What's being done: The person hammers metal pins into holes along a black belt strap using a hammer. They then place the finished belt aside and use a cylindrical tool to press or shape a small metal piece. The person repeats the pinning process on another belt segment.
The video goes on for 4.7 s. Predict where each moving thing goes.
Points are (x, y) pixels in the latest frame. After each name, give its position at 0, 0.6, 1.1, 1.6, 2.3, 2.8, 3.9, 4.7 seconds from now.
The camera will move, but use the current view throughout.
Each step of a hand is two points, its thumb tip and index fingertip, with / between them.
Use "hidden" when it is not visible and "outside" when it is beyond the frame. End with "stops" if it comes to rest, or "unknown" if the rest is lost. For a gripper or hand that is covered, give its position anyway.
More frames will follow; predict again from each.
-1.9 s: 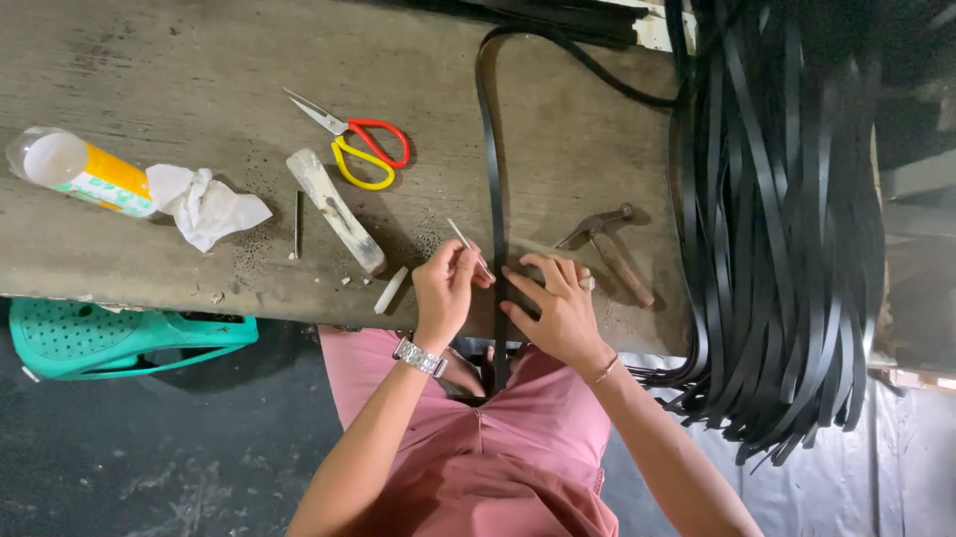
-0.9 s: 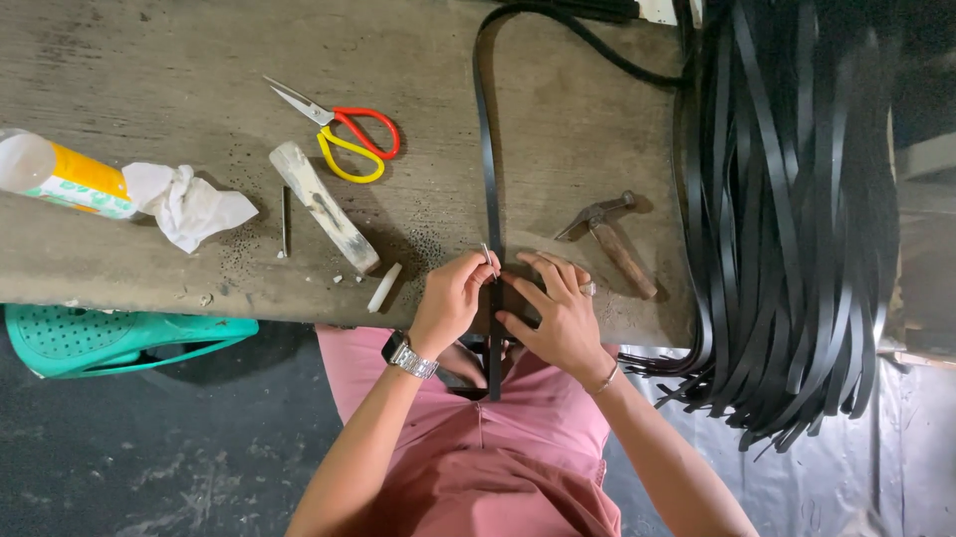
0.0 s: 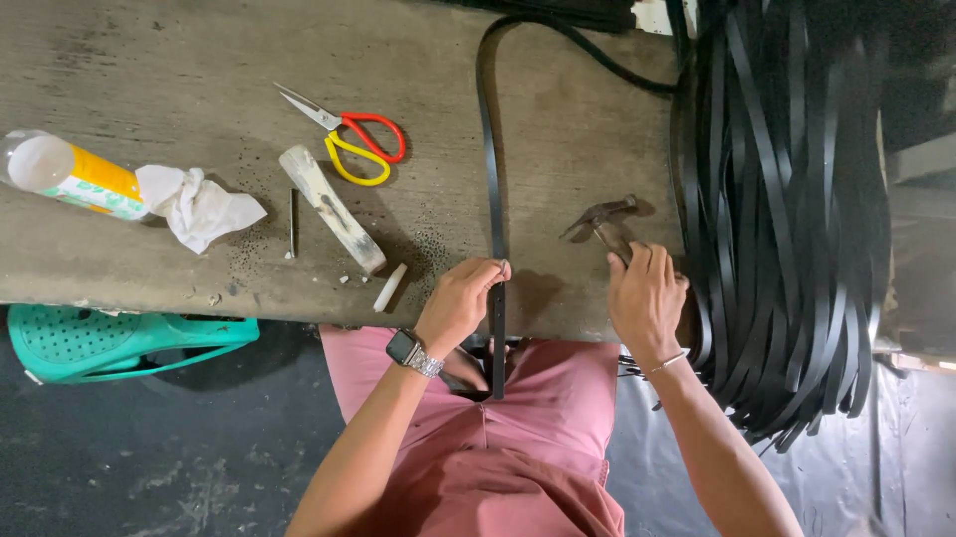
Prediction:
wooden-handled hammer: (617, 245) (557, 279) (586, 259) (620, 233) (620, 233) (620, 233) (549, 278) (612, 239)
thin metal hole punch: (503, 270) (507, 273) (509, 274) (507, 272) (487, 256) (492, 259) (504, 270) (503, 272)
right hand: (611, 259)/(632, 249) (562, 311)/(580, 299) (585, 290)/(596, 286) (526, 287)/(525, 255) (489, 316)/(505, 271) (490, 315)/(503, 270) (552, 309)/(575, 308) (609, 260)/(628, 251)

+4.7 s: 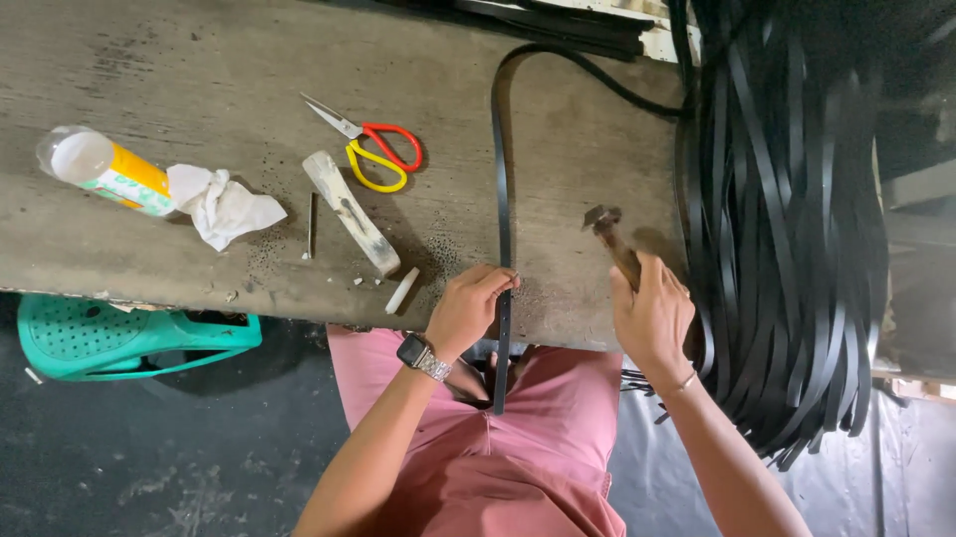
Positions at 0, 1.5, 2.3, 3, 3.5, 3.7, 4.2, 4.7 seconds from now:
wooden-handled hammer: (620, 251) (625, 247) (625, 247) (618, 250) (556, 276) (615, 287) (612, 246) (608, 248)
thin metal hole punch: (514, 280) (499, 264) (501, 266) (512, 273) (512, 278) (512, 275) (511, 275) (503, 267)
right hand: (617, 271)/(635, 263) (502, 315)/(512, 279) (501, 316)/(513, 278) (614, 270)/(628, 269) (561, 310)/(586, 315) (607, 318)/(617, 322) (611, 268)/(625, 253) (494, 308)/(509, 273)

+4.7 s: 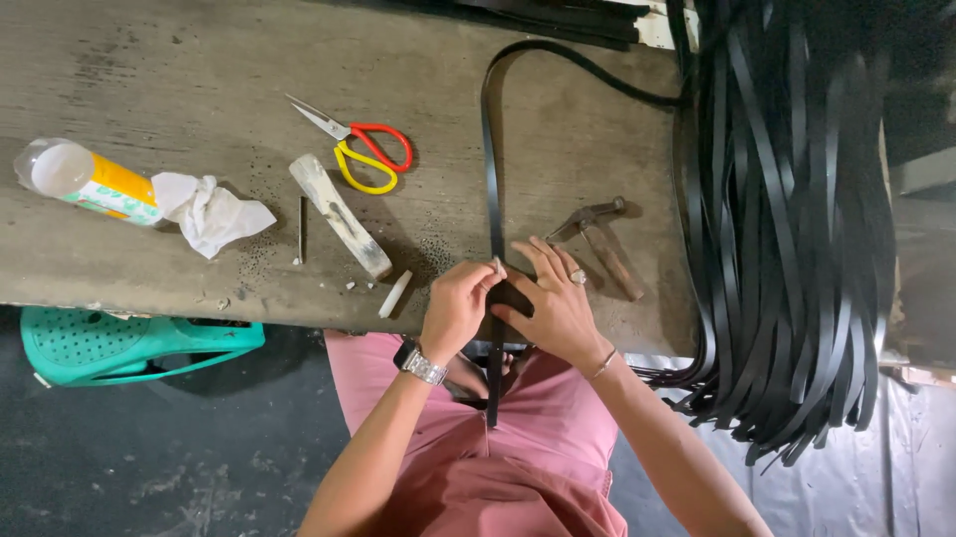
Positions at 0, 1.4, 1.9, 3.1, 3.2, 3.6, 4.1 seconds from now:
wooden-handled hammer: (602, 246) (602, 246) (602, 246) (584, 266) (600, 251) (612, 248) (612, 248)
right hand: (490, 310)/(505, 275) (486, 331)/(502, 275) (584, 271)/(616, 239) (580, 291)/(587, 295) (599, 271)/(615, 257) (507, 297)/(507, 264) (488, 322)/(502, 272)

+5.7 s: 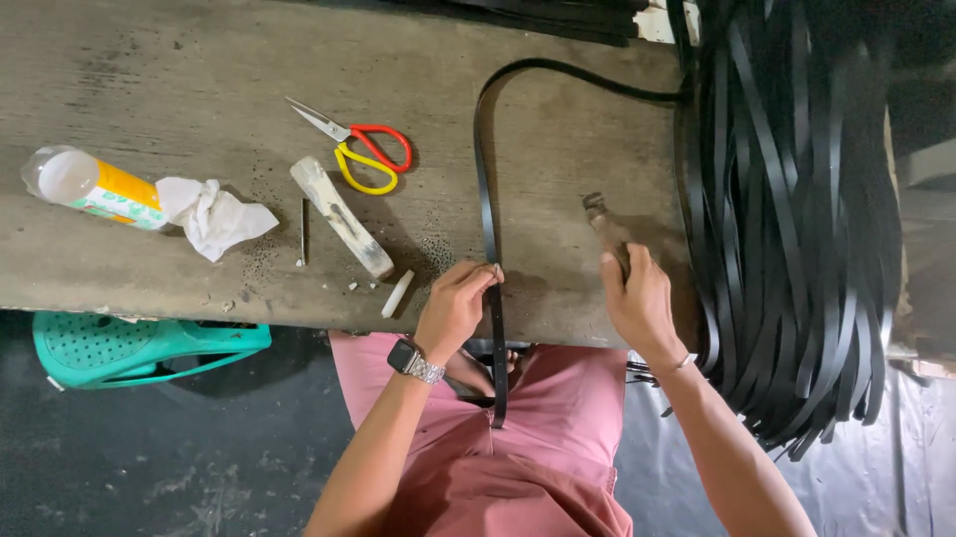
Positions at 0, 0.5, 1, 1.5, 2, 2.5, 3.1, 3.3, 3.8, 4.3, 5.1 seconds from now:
wooden-handled hammer: (612, 240) (539, 273) (572, 256) (606, 238) (606, 238) (606, 238) (606, 238) (605, 240) (534, 270) (537, 268) (601, 237)
thin metal hole punch: (497, 272) (501, 273) (500, 276) (500, 273) (472, 255) (484, 261) (490, 266) stops
left hand: (487, 274)/(502, 279) (492, 277)/(498, 283) (493, 279)/(500, 280) (494, 277)/(501, 279) (474, 257)/(482, 264) (484, 263)/(490, 270) (487, 270)/(498, 275) stops
right hand: (609, 256)/(620, 261) (547, 304)/(565, 298) (573, 279)/(592, 299) (525, 287)/(526, 259) (494, 309)/(499, 278) (492, 313)/(499, 276) (513, 295)/(517, 264) (603, 267)/(626, 246) (548, 298)/(566, 304) (552, 298)/(571, 309) (489, 299)/(495, 261)

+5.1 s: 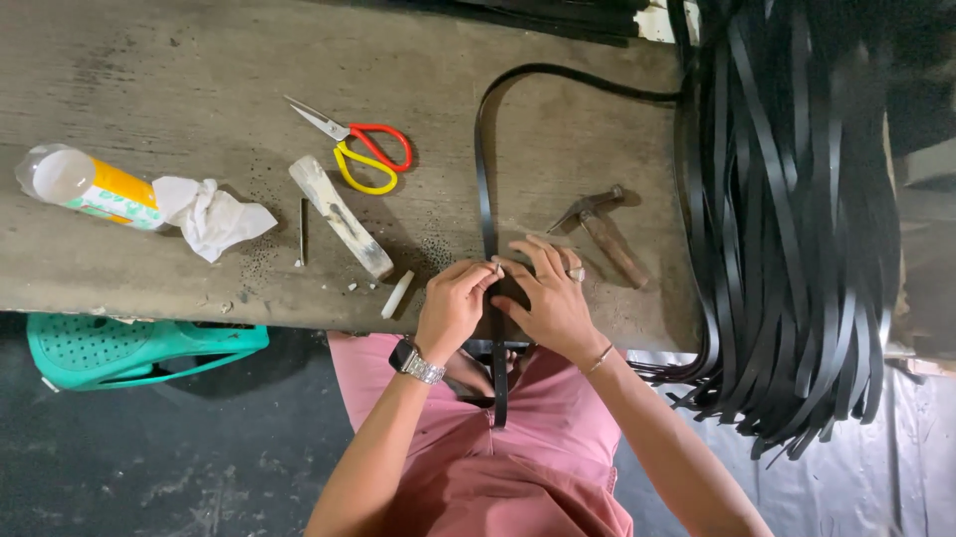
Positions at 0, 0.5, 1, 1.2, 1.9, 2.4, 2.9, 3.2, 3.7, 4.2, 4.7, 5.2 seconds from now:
wooden-handled hammer: (603, 237) (603, 237) (603, 237) (603, 237) (603, 237) (603, 237) (603, 237) (603, 237) (606, 235) (548, 273) (556, 269) (598, 234)
right hand: (492, 300)/(498, 261) (490, 318)/(500, 280) (490, 319)/(500, 279) (491, 318)/(501, 280) (489, 318)/(504, 284) (491, 318)/(500, 280) (492, 319)/(499, 279) (492, 320)/(501, 279) (605, 253)/(626, 242) (554, 308)/(572, 300) (562, 301)/(588, 315) (528, 287)/(528, 259)

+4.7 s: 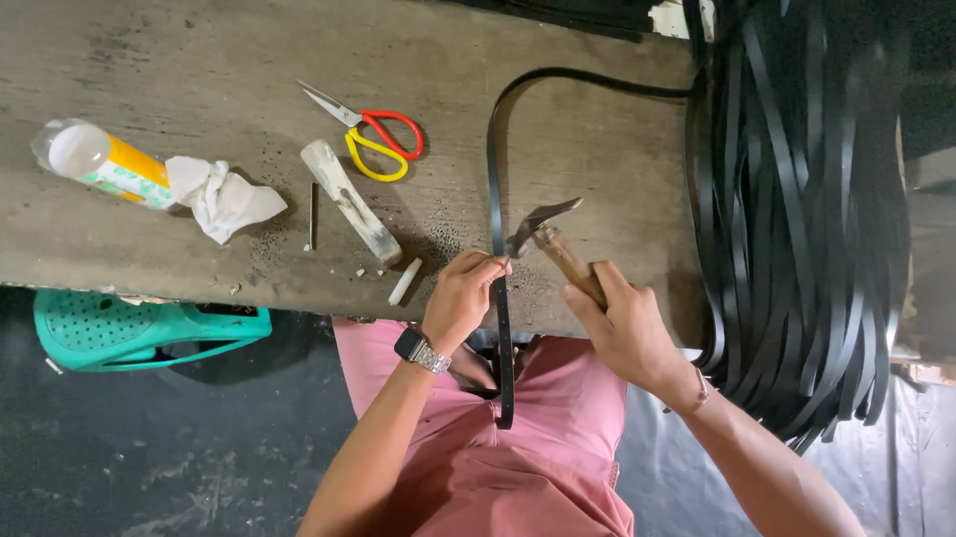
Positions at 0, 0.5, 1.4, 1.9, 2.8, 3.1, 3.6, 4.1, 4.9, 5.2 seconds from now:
wooden-handled hammer: (565, 258) (606, 226) (606, 226) (606, 226) (606, 226) (604, 226) (558, 263) (556, 258) (604, 232) (604, 232)
thin metal hole punch: (506, 264) (508, 261) (490, 251) (499, 256) (500, 258) (502, 259) (506, 262) (510, 263) (502, 259) (480, 259)
right hand: (570, 291)/(595, 305) (535, 278)/(536, 249) (492, 315)/(507, 263) (495, 315)/(511, 263) (515, 289)/(525, 256) (606, 246)/(622, 227) (563, 292)/(576, 288) (559, 288)/(574, 285) (500, 294)/(514, 266) (499, 292)/(506, 260)

